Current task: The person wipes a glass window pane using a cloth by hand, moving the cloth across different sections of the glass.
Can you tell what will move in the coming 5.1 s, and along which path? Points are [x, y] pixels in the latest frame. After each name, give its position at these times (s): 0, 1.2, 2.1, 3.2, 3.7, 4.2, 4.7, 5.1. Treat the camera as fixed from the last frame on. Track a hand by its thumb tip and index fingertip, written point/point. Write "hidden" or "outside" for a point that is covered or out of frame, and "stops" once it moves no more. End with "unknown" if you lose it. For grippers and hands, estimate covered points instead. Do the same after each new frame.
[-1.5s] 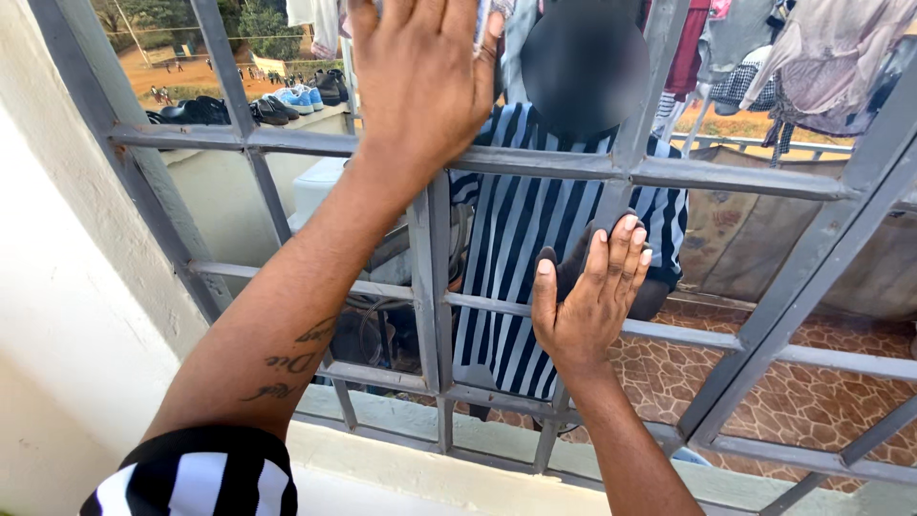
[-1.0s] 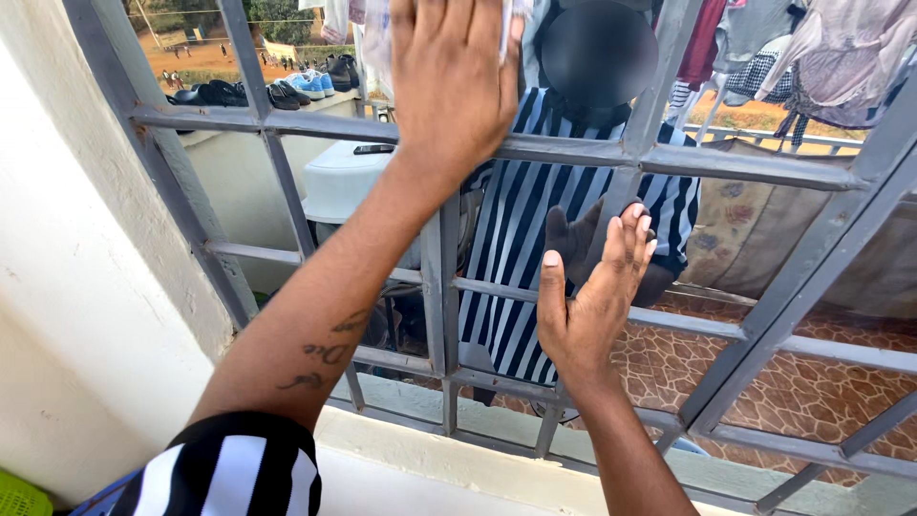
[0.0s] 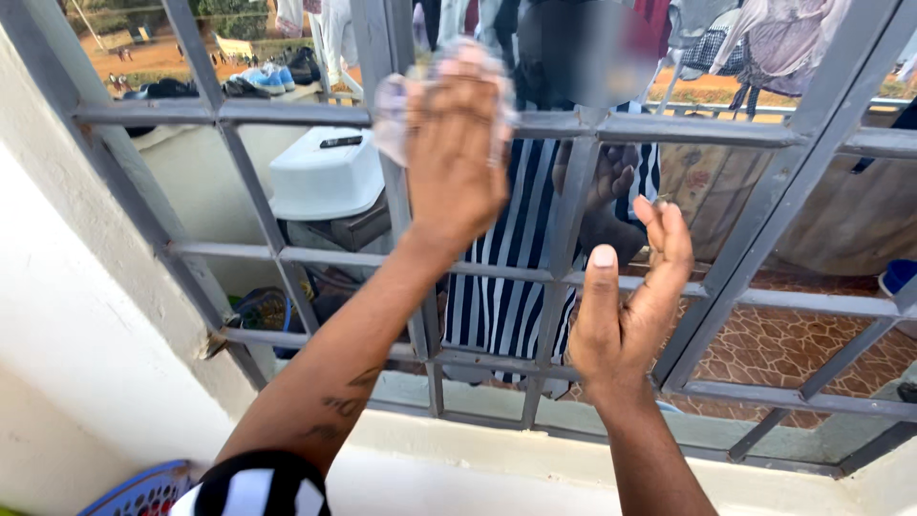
white cloth with blue pattern: [441, 103] [507, 307] [540, 355] [495, 389] [494, 395] [491, 422] [481, 408] [467, 407]
left hand: [497, 134]/[490, 81] [467, 258]/[498, 236] [514, 328]/[516, 312] [485, 368]/[499, 349] [450, 349]/[465, 334] [486, 398]/[490, 360] [459, 398]/[468, 372] [450, 407]/[453, 372]
right hand: [603, 253]/[666, 210] [524, 317]/[526, 264] [580, 388]/[594, 332] [503, 379]/[516, 364] [539, 376]/[541, 367] [489, 419]/[481, 366] [495, 448]/[505, 402] [502, 438]/[505, 422]

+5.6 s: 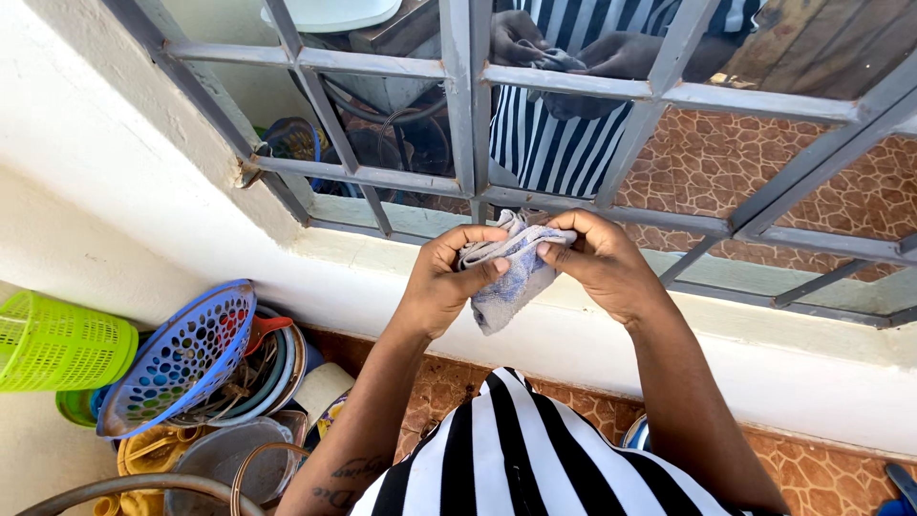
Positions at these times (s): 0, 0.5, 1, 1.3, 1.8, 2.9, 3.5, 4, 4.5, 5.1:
white cloth with blue pattern: [507, 269] [513, 269] [515, 274] [513, 270] [496, 270] [471, 275] [496, 255] [878, 154] [785, 4] outside
left hand: [507, 267]/[506, 238] [521, 288]/[517, 248] [504, 263]/[511, 256] [492, 253]/[497, 256] [478, 256]/[480, 257] [450, 261]/[454, 229] [498, 244]/[505, 225] [702, 307]/[702, 243] [700, 294]/[691, 257] [685, 284]/[674, 254]
right hand: [538, 249]/[535, 234] [531, 266]/[533, 245] [539, 260]/[524, 229] [541, 259]/[538, 251] [529, 253]/[524, 225] [495, 275]/[499, 261] [557, 244]/[583, 210] outside [724, 46]/outside outside

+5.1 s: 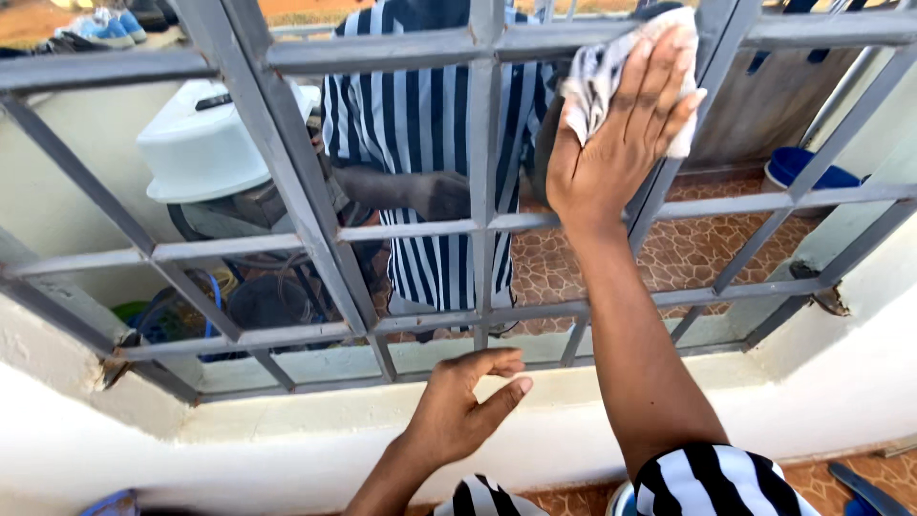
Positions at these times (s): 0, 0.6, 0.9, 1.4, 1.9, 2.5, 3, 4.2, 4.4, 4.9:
white cloth with blue pattern: [630, 83] [605, 214] [517, 209] [563, 213] [514, 150] [504, 184] [446, 153] [326, 181] [318, 130] [343, 153]
left hand: [525, 382]/[517, 354] [520, 379]/[512, 348] [529, 389]/[522, 356] [511, 395]/[501, 361] [506, 398]/[496, 366] [492, 391]/[483, 361] [446, 400]/[441, 369] [389, 419]/[391, 383] [386, 425]/[390, 390] [376, 426]/[375, 392]
right hand: [560, 123]/[623, 71] [576, 215]/[625, 168] [513, 224]/[534, 182] [547, 229]/[560, 193] [497, 194]/[506, 145] [483, 203]/[499, 156] [409, 181]/[417, 133] [301, 213]/[293, 155] [291, 182]/[286, 118] [315, 209]/[316, 156]

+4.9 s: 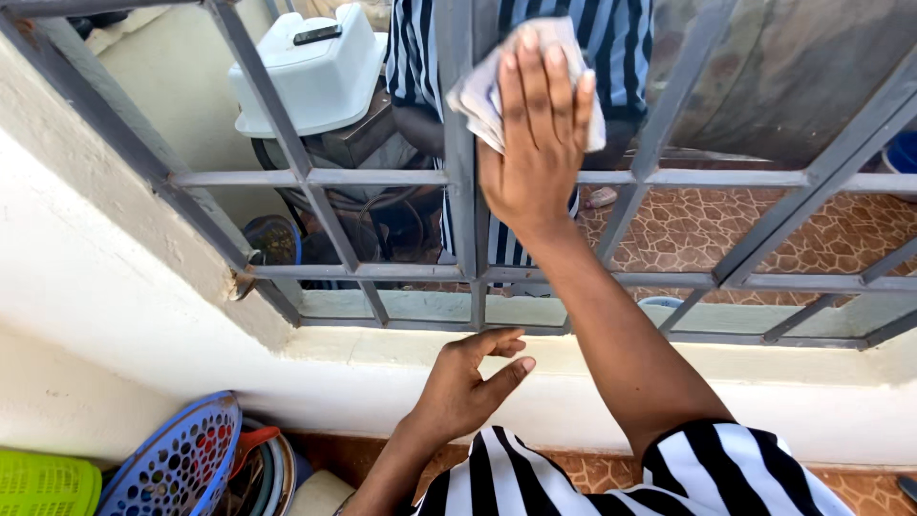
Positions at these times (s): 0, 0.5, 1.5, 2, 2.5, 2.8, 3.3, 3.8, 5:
white cloth with blue pattern: [526, 86] [592, 192] [577, 183] [624, 170] [647, 138] [681, 119] [860, 99] [789, 137] [796, 153]
left hand: [528, 367]/[518, 336] [553, 370]/[544, 343] [532, 342]/[522, 321] [563, 333]/[553, 311] [593, 334]/[580, 310] [595, 336]/[581, 312] [620, 343]/[606, 318] [654, 351]/[640, 328] [629, 361]/[619, 337]
right hand: [483, 146]/[499, 88] [545, 205]/[565, 167] [557, 194]/[587, 150] [589, 178]/[634, 120] [611, 151]/[654, 91] [648, 144]/[713, 84] [778, 112]/[887, 63] [742, 141]/[833, 85] [726, 169]/[799, 126]

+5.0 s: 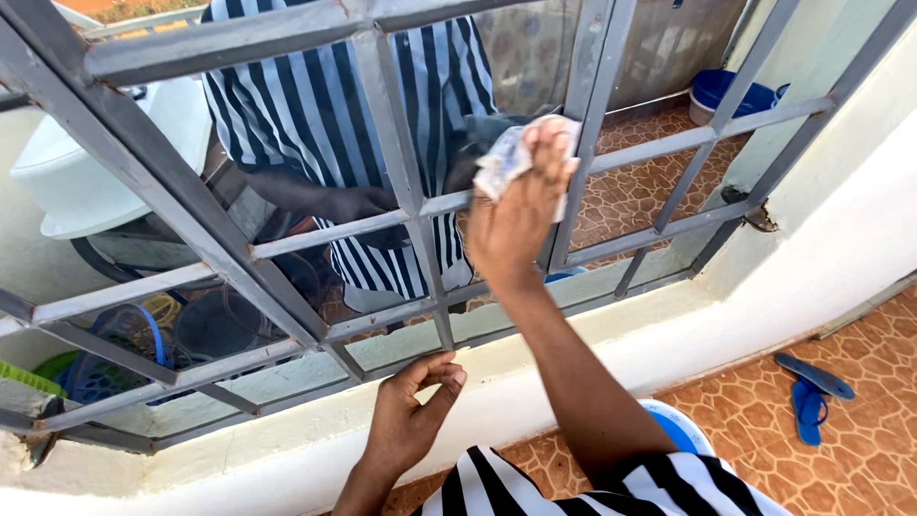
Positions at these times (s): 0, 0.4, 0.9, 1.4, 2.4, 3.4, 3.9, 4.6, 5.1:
white cloth with blue pattern: [527, 161] [483, 201] [522, 194] [581, 89] [648, 39] [738, 26] [615, 118] [670, 121] [611, 148]
left hand: [461, 380]/[454, 356] [464, 377]/[457, 354] [460, 378]/[454, 352] [491, 357]/[481, 333] [549, 328]/[531, 309] [548, 325]/[531, 306] [562, 318]/[545, 300] [550, 317]/[534, 302] [554, 324]/[536, 306]
right hand: [481, 185]/[522, 137] [470, 220]/[488, 179] [528, 209]/[544, 167] [550, 121]/[601, 61] [613, 67]/[638, 6] [686, 66]/[754, 11] [612, 132]/[656, 86] [646, 144]/[679, 106] [608, 174]/[629, 136]

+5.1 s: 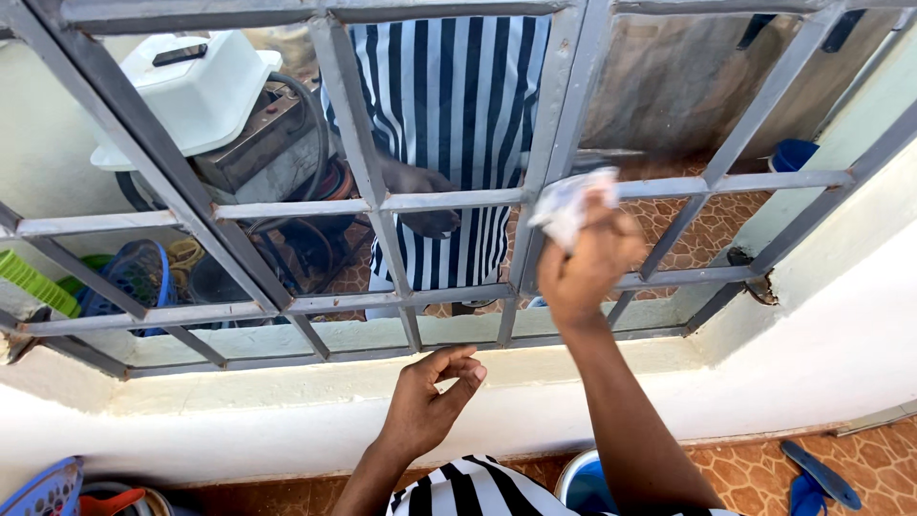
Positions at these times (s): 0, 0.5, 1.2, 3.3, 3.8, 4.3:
white cloth with blue pattern: [576, 205] outside [372, 30] hidden hidden outside
left hand: [482, 376]/[474, 351] [454, 389]/[448, 365] [400, 381]/[402, 354] [361, 412]/[365, 389] [361, 415]/[364, 391] [359, 422]/[362, 397]
right hand: [570, 231]/[594, 197] [520, 44]/outside [355, 74]/outside unknown

